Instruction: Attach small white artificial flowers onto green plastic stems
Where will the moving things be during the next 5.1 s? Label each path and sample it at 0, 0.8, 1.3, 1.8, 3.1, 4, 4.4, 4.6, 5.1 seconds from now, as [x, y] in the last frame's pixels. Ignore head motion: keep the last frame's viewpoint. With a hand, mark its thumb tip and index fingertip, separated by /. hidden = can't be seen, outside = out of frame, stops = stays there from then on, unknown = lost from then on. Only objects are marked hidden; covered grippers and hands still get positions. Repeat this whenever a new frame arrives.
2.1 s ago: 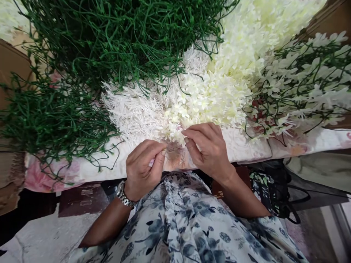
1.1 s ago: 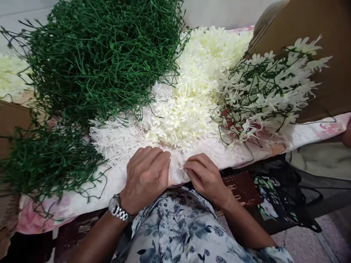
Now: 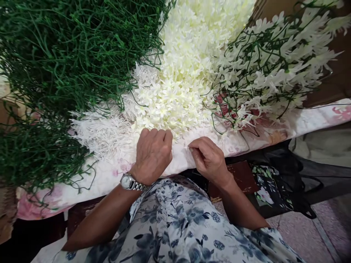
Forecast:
small white artificial flower: hidden [165, 151] [172, 156] [185, 159] [184, 157] [178, 161] [178, 160] [179, 162] [181, 166]
left hand: [166, 140]/[168, 144] [165, 152]/[166, 162] [166, 161]/[165, 169] [178, 163]/[178, 171] [180, 163]/[183, 168] [177, 167]/[180, 170] [174, 168]/[180, 170] [174, 168]/[183, 169] [177, 166]/[180, 165]
right hand: [195, 149]/[189, 150] [195, 152]/[191, 152] [193, 151]/[189, 152] [191, 155]/[188, 157] [192, 158]/[186, 158] [185, 166]/[183, 169] [186, 166]/[183, 168] [185, 166]/[182, 168] [187, 167]/[182, 166]

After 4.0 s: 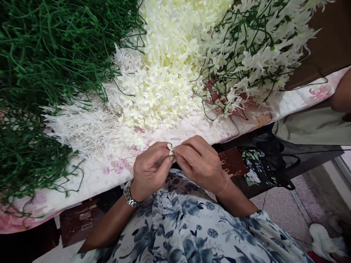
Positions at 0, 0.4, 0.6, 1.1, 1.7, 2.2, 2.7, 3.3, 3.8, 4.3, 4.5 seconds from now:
small white artificial flower: [171, 150] [171, 150] [172, 152] [175, 154] [173, 158] [135, 142] hidden hidden hidden hidden hidden
left hand: [170, 156]/[173, 159] [168, 157]/[174, 159] [168, 158]/[177, 158] [171, 155]/[174, 154] [170, 158]/[171, 159] [102, 156]/[103, 148] [101, 152]/[107, 146] [104, 149]/[111, 143] [110, 149]/[114, 139] [173, 121]/[178, 124] [175, 119]/[178, 123]
right hand: [178, 154]/[176, 157] [179, 154]/[176, 157] [179, 155]/[176, 157] [181, 156]/[175, 154] [176, 158]/[173, 157] [147, 139]/[143, 141] [121, 137]/[125, 141] [147, 166]/[148, 167] [181, 146]/[177, 147] [191, 137]/[185, 133] [191, 137]/[186, 134]

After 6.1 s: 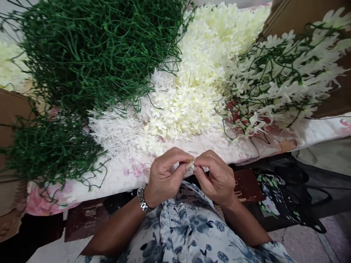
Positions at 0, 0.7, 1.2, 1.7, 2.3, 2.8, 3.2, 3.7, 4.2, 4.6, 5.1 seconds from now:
small white artificial flower: [191, 165] [142, 147] [145, 148] hidden hidden hidden hidden hidden hidden hidden hidden
small white artificial flower: hidden hidden hidden hidden hidden hidden [191, 153] [187, 159] [185, 161] [186, 165] [185, 166]
tiny white plastic stamen: hidden hidden hidden [192, 151] [195, 150] [202, 150] hidden hidden hidden hidden hidden
left hand: [190, 163]/[194, 162] [125, 154]/[127, 150] [133, 153]/[137, 149] [143, 156]/[147, 151] [185, 138]/[187, 140] [189, 141]/[190, 147] [189, 153]/[190, 160] [181, 163]/[189, 162] [182, 163]/[185, 161] [184, 163]/[188, 156] [172, 172]/[181, 161]
right hand: [194, 167]/[192, 167] [153, 144]/[152, 149] [163, 145]/[155, 142] [198, 153]/[193, 152] [203, 153]/[197, 151] [208, 154]/[203, 151] [201, 156]/[198, 156] [196, 161]/[193, 161] [193, 163]/[192, 165] [194, 166]/[190, 168] [189, 167]/[187, 167]

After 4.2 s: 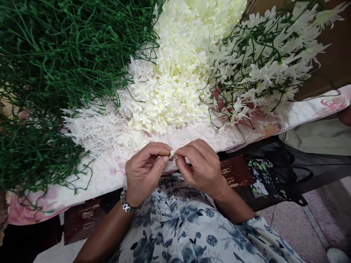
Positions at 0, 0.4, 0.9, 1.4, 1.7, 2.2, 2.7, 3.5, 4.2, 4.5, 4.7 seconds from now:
small white artificial flower: [172, 154] [173, 158] [172, 159] [149, 147] hidden hidden hidden hidden hidden hidden hidden
small white artificial flower: hidden hidden hidden hidden hidden hidden hidden hidden [132, 163] [97, 173] [90, 167]
left hand: [166, 157]/[169, 154] [169, 157]/[172, 149] [156, 167]/[163, 155] [112, 165]/[113, 158] [114, 164]/[115, 157] [116, 158]/[117, 150] [100, 149]/[103, 143] [109, 151]/[111, 146] [123, 164]/[127, 161] [93, 174]/[94, 171] [84, 169]/[87, 167]
right hand: [179, 156]/[177, 158] [179, 159]/[175, 161] [175, 160]/[172, 160] [159, 147]/[157, 150] [156, 149]/[153, 146] [165, 133]/[162, 133] [151, 126]/[155, 132] [155, 126]/[157, 132] [144, 161]/[136, 162] [127, 157]/[120, 157] [113, 142]/[113, 146]

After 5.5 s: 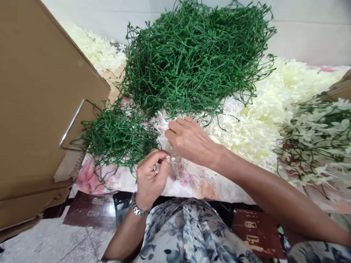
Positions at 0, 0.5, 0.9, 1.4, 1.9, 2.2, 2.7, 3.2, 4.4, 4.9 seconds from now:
small white artificial flower: [171, 159] [175, 169] [222, 186] [207, 180] [209, 180] [219, 182] [218, 182] [218, 181] [226, 191] [224, 191]
left hand: [167, 161]/[170, 161] [173, 169]/[176, 169] [215, 190]/[223, 191] [201, 184]/[208, 185] [204, 179]/[205, 179] [213, 180]/[216, 181] [216, 181]/[219, 184] [215, 180]/[218, 183] [220, 191]/[226, 192] [216, 190]/[223, 190]
right hand: [171, 137]/[172, 140] [203, 166]/[199, 170] [230, 189]/[225, 190] [236, 185]/[233, 187] [241, 195]/[244, 195] [226, 191]/[228, 189] [223, 186]/[223, 183] [222, 185]/[223, 185] [229, 192]/[228, 192] [230, 195]/[227, 194]

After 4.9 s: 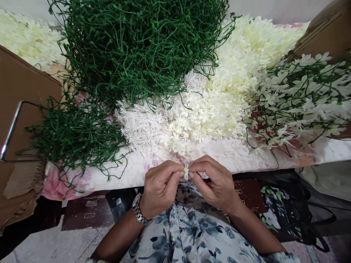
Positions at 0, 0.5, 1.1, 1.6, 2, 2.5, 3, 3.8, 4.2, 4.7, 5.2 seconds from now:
small white artificial flower: [186, 172] [188, 165] [183, 153] hidden hidden hidden hidden hidden hidden hidden hidden
small white artificial flower: hidden hidden hidden hidden hidden hidden hidden [224, 156] [210, 161] [198, 160] [200, 160]
left hand: [180, 173]/[185, 171] [178, 169]/[180, 158] [157, 162]/[159, 156] [150, 162]/[152, 154] unknown
right hand: [194, 174]/[189, 174] [196, 168]/[195, 169] [193, 152]/[190, 151] [175, 167]/[173, 164] [191, 167]/[188, 167] [226, 143]/[223, 144] [226, 149]/[223, 148] [231, 162]/[227, 161] [215, 165]/[212, 163] [207, 166]/[204, 165] [208, 164]/[205, 166]

